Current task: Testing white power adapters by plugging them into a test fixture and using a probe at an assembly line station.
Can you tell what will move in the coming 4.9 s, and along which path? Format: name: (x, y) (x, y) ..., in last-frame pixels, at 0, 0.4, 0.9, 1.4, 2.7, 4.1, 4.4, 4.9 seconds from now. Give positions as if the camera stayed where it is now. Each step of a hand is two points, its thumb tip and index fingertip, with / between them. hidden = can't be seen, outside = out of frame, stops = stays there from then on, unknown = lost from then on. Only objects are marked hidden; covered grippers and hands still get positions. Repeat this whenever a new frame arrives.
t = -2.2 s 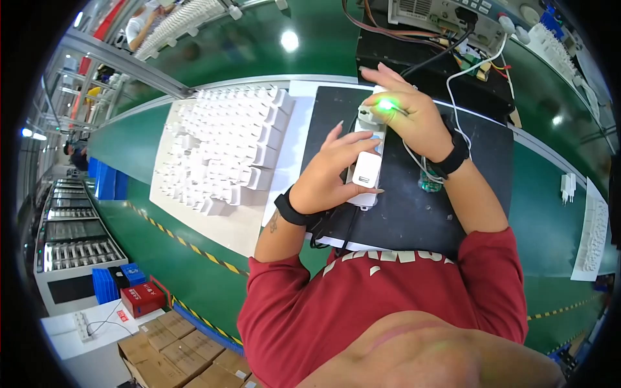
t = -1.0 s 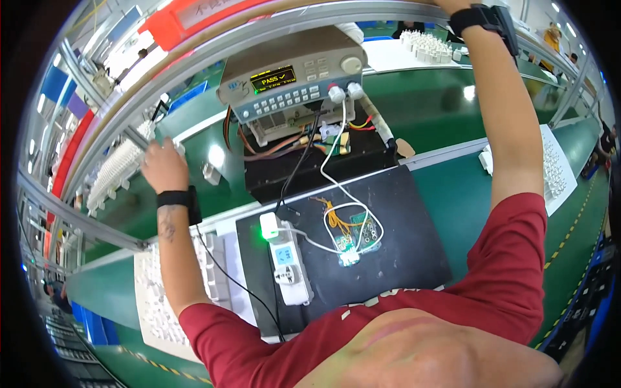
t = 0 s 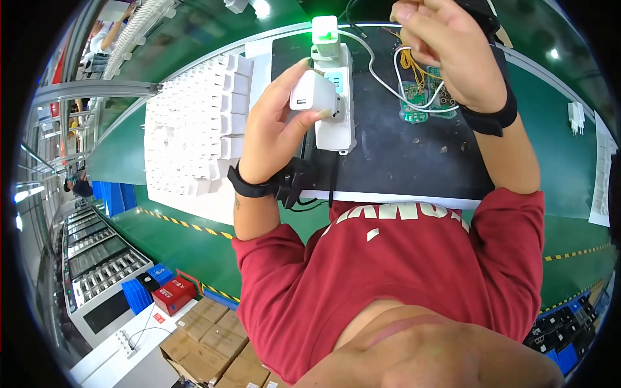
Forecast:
test probe with green LED: (327, 36) (328, 34) (314, 32) (331, 111) (317, 127) (317, 127) (317, 127) (329, 118)
white power adapter: (313, 93) (326, 106) (335, 109) (330, 114) (328, 108) stops
left hand: (321, 115)/(304, 63) (335, 125)/(325, 77) (343, 129)/(341, 89) (346, 122)/(341, 86) outside (327, 33)/(312, 2) (335, 45)/(319, 7) (304, 100)/(298, 46)
right hand: (385, 19)/(377, 6) (333, 52)/(329, 23) (315, 31)/(303, 15) (333, 114)/(333, 104) unknown

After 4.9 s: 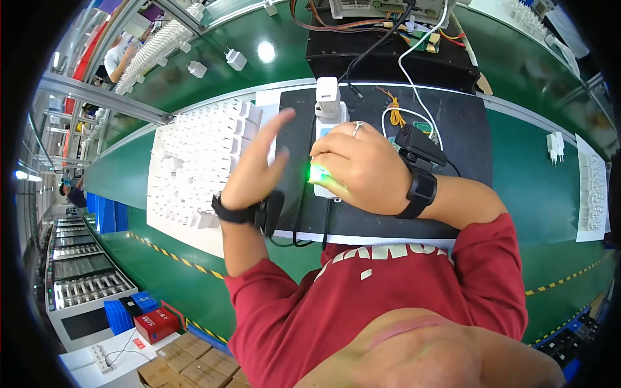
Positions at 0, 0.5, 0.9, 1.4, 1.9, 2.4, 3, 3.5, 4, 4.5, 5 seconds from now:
test probe with green LED: (316, 174) (359, 87) (331, 74) (325, 90) (320, 96) stops
white power adapter: (319, 168) (326, 161) (324, 162) (322, 160) (312, 149) (321, 168) hidden hidden hidden hidden hidden
white power adapter: hidden hidden hidden hidden hidden hidden hidden hidden (301, 132) (304, 146) (316, 161)
left hand: (298, 156)/(295, 107) (336, 181)/(320, 131) (338, 181)/(328, 136) (338, 183)/(328, 136) (326, 175)/(313, 128) (327, 182)/(328, 156) (271, 36)/(270, 32) (264, 36)/(263, 18) (335, 202)/(260, 77) (303, 154)/(287, 117) (337, 183)/(328, 140)
right hand: (329, 181)/(323, 164) (324, 109)/(314, 94) (326, 85)/(322, 79) (323, 94)/(318, 84) (376, 75)/(370, 23) (435, 28)/(430, 14) (504, 42)/(498, 25) unknown

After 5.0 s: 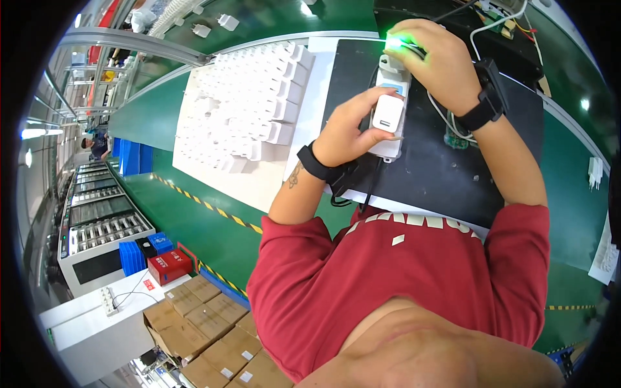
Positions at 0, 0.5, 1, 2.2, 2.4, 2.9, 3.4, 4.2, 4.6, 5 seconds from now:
test probe with green LED: (395, 44) (403, 43) (403, 113) (386, 130) (386, 130) (386, 130) (386, 130) (386, 130) (402, 126) (412, 129)
white power adapter: (388, 113) (397, 118) (388, 123) (392, 114) (392, 114) (392, 114) (392, 114) (392, 114) (402, 122) (405, 104)
white power adapter: hidden hidden hidden hidden hidden hidden outside (410, 46) (415, 49) (415, 49)
left hand: (397, 141)/(396, 95) (400, 144)/(404, 104) (396, 140)/(403, 83) outside outside outside outside (396, 66)/(399, 28) (395, 131)/(403, 93) (400, 131)/(405, 94)
right hand: (399, 49)/(399, 38) (407, 49)/(405, 35) (394, 120)/(397, 113) unknown

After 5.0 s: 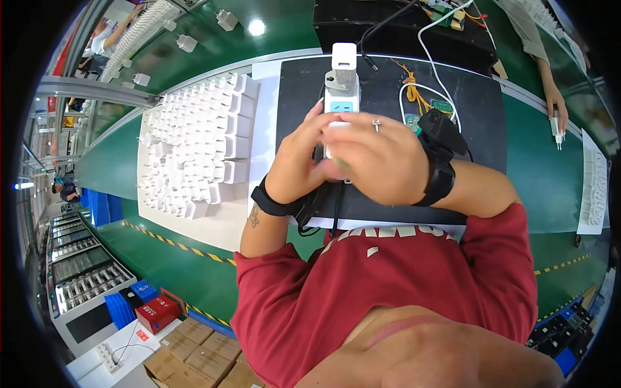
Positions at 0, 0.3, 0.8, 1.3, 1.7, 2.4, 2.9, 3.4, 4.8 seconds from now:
test probe with green LED: (343, 164) (346, 39) (344, 55) (347, 67) (347, 67) (347, 67) (347, 67) (347, 67) (347, 134)
white power adapter: (336, 131) (337, 142) (336, 137) outside hidden hidden hidden hidden hidden
white power adapter: hidden hidden hidden hidden hidden (352, 34) (305, 114) (329, 123) (340, 131)
left hand: (343, 155)/(340, 114) (351, 162)/(348, 120) (351, 157)/(341, 108) (262, 10)/outside (273, 7)/(277, 6) (363, 106)/(127, 9) (311, 136)/(281, 79) (322, 143)/(336, 95) (348, 146)/(340, 114)
right hand: (340, 179)/(334, 154) (335, 50)/(332, 40) (338, 63)/(334, 53) unknown

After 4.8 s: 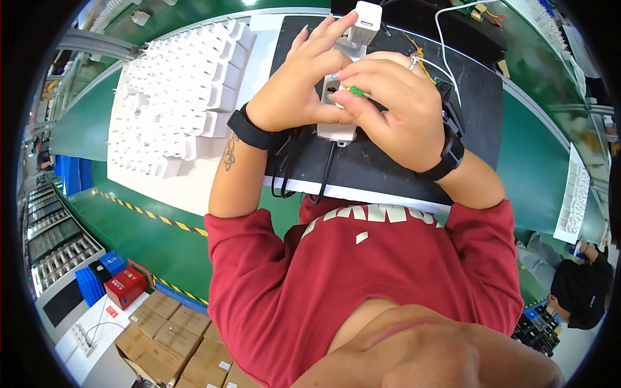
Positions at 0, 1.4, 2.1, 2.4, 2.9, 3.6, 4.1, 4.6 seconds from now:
test probe with green LED: (357, 92) (336, 116) (346, 116) (350, 116) (378, 76) (316, 89) (313, 96) (324, 98)
white power adapter: (366, 21) outside hidden hidden hidden hidden hidden hidden
left hand: (350, 109)/(348, 74) outside outside outside (365, 113)/(361, 58) (343, 102)/(344, 71) (340, 101)/(342, 77) (341, 102)/(339, 68)
right hand: (347, 99)/(350, 88) (343, 114)/(339, 93) (344, 112)/(340, 106) (347, 110)/(346, 100) (365, 82)/(358, 69) (343, 105)/(348, 95) (328, 106)/(327, 95) (342, 107)/(336, 102)

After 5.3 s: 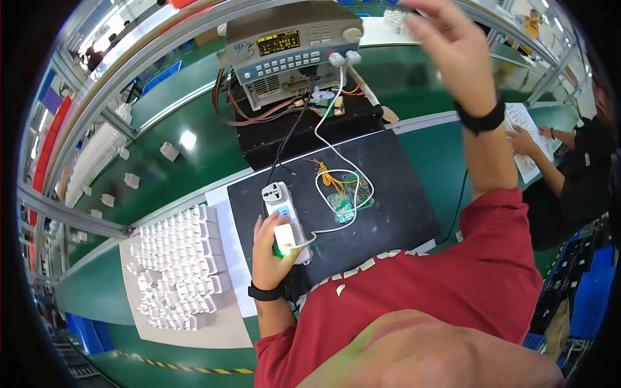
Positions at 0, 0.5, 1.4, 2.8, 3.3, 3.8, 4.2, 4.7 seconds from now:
test probe with green LED: (285, 249) (285, 247) (307, 180) hidden (306, 190) (290, 148) (278, 159) (276, 172)
white power adapter: (284, 237) (263, 232) (214, 219) hidden hidden hidden hidden hidden
white power adapter: hidden hidden hidden (233, 167) (273, 174) (281, 173) (283, 178) hidden
left hand: (301, 244)/(284, 218) (295, 237)/(290, 218) (249, 209)/(220, 189) (238, 175)/(225, 149) (281, 184)/(266, 153) (290, 189)/(274, 155) (290, 189)/(277, 157) (286, 190)/(275, 160)
right hand: (405, 52)/(402, 27) (288, 250)/(278, 238) (406, 12)/outside (306, 176)/(294, 161) (319, 176)/(312, 171) (283, 159)/(280, 160) (278, 166)/(278, 159) (280, 176)/(278, 170)

